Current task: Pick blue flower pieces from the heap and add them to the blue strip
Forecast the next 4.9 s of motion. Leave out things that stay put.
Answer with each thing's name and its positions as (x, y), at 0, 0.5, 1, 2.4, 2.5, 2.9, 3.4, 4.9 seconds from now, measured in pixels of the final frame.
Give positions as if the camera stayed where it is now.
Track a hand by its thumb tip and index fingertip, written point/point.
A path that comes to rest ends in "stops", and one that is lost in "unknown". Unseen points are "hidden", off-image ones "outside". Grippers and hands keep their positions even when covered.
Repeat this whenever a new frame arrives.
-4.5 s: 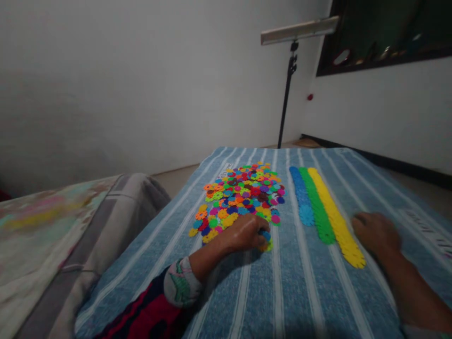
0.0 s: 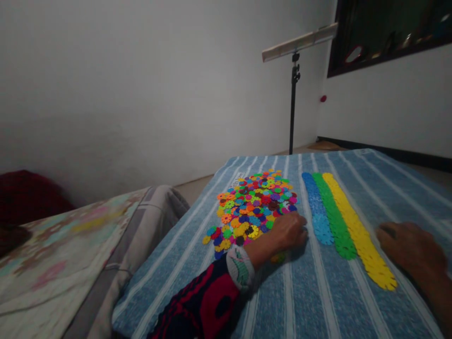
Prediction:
light blue flower piece: hidden hidden hidden (264, 213) (264, 213) (293, 204) (319, 215) hidden
left hand: (304, 234)/(302, 232) (260, 219)/(262, 219) (234, 206)/(238, 208) (223, 202)/(225, 203) stops
right hand: (381, 229)/(379, 229) (380, 233)/(378, 230) (383, 229)/(384, 232) (263, 216)/(267, 216) (263, 215)/(267, 216) (293, 197)/(293, 204) (320, 223)/(322, 231) (280, 195)/(280, 200)

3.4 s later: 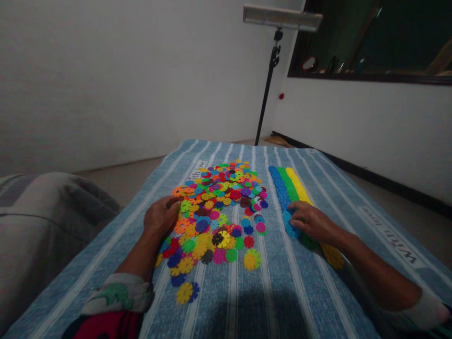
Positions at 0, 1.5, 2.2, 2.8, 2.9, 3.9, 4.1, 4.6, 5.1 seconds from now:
right hand: (291, 221)/(292, 229) (250, 193)/(249, 197) (259, 190)/(259, 193) (231, 195)/(233, 195) (222, 199)/(225, 197) (234, 185)/(236, 187) (219, 196)/(219, 193) (207, 204)/(210, 200) (221, 210)/(217, 205)

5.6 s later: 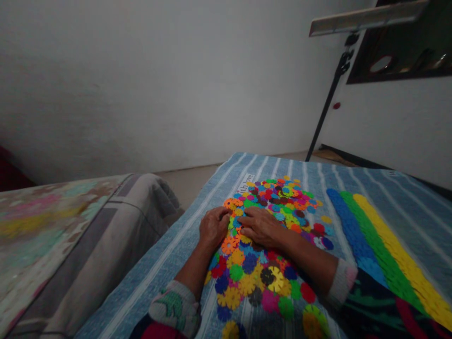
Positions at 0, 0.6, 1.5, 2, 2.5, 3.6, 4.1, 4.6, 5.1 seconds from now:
light blue flower piece: hidden hidden (278, 211) (371, 257) (365, 264) hidden hidden hidden hidden
right hand: (240, 231)/(242, 229) (246, 216)/(241, 214) (281, 204)/(281, 212) (380, 269)/(381, 280) (368, 265)/(364, 273) (247, 258)/(249, 252) (251, 254)/(250, 248) (272, 233)/(273, 230) (251, 250)/(254, 244)

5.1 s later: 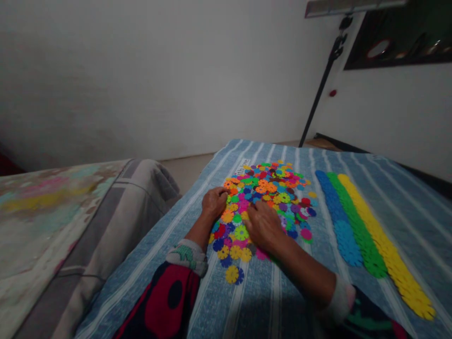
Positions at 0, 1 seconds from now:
right hand: (245, 220)/(248, 216) (275, 209)/(278, 205)

